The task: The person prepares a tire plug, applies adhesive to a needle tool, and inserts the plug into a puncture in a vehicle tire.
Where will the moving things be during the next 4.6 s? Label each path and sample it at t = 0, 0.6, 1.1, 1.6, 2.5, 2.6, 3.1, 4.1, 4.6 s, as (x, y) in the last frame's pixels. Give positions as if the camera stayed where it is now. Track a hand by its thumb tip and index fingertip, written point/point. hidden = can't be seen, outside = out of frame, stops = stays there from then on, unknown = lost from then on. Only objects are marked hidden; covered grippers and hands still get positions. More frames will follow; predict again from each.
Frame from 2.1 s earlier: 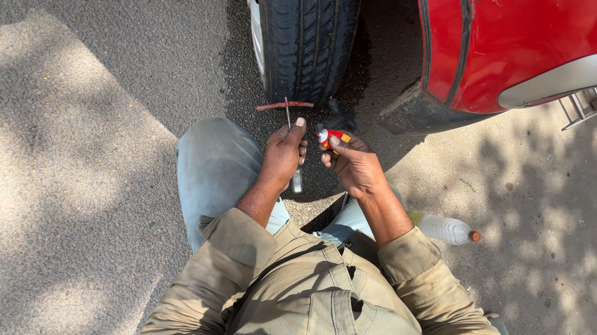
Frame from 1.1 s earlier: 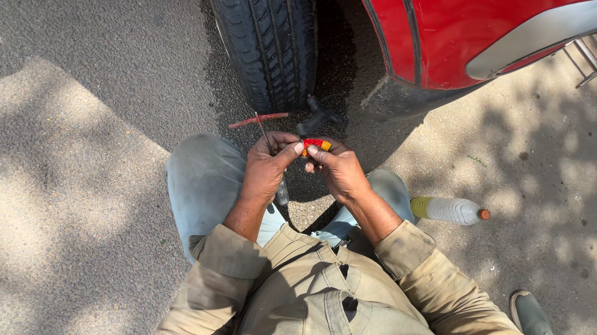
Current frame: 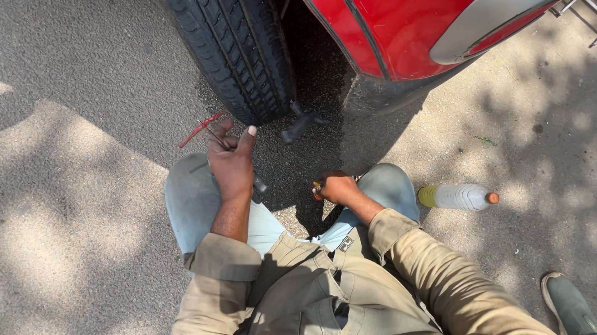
T-handle plug insertion needle tool: (237, 163) (212, 116) (211, 113) (210, 108) (207, 112) (205, 111) (204, 112) (204, 102) (202, 105)
reddish tire plug strip: (201, 128) (171, 84) (171, 87) (185, 91) (177, 87) (174, 87) (177, 91) (189, 85) (186, 85)
red and yellow adhesive tube: (317, 191) (286, 207) stops
black-handled tire reamer: (302, 122) (305, 113) (297, 121) (306, 115) (296, 113) (303, 115) (302, 136) (296, 114) (298, 123)
left hand: (251, 131)/(232, 126) (228, 82)/(194, 74) (230, 83)/(196, 76) (235, 85)/(204, 72) (230, 82)/(197, 76) (228, 82)/(196, 77) (229, 84)/(197, 80) (233, 83)/(194, 72) (232, 86)/(195, 81)
right hand: (314, 191)/(317, 182) (283, 123)/(288, 107) (297, 130)/(305, 123) (292, 112)/(297, 117) (284, 120)/(288, 117) (287, 114)/(292, 118) (299, 135)/(307, 135) (281, 114)/(285, 119) (288, 129)/(297, 129)

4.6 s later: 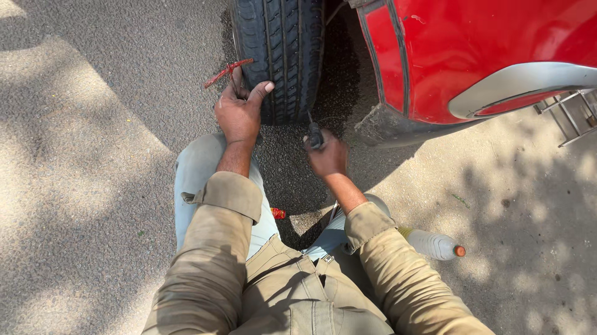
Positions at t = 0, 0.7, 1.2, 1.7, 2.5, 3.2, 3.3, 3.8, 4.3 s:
T-handle plug insertion needle tool: (237, 93) (263, 141) (267, 142) (279, 132) (326, 156) (319, 148) (317, 143) (313, 147) (305, 143)
reddish tire plug strip: (229, 71) (251, 101) (261, 104) (279, 109) (309, 123) (304, 110) (304, 107) (303, 104) (306, 102)
black-handled tire reamer: (315, 136) (322, 143) (324, 144) (320, 179) (293, 203) stops
left hand: (271, 84)/(237, 70) (284, 123)/(283, 120) (288, 127)/(286, 128) (295, 124)/(294, 128) (277, 111)/(271, 125) outside outside outside outside
right hand: (306, 138)/(314, 141) (320, 168)/(316, 147) (316, 153)/(321, 142) (313, 189)/(322, 175) (318, 155)/(330, 144) (304, 141)/(310, 129) (304, 138)/(313, 126) (315, 145)/(316, 128) (312, 145)/(314, 129)

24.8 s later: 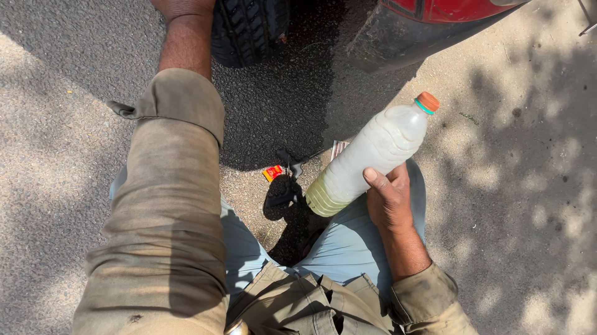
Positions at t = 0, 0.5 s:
plastic bottle with orange cap: (371, 155) (485, 159)
right hand: (377, 171)/(384, 139) (463, 157)/(506, 155)

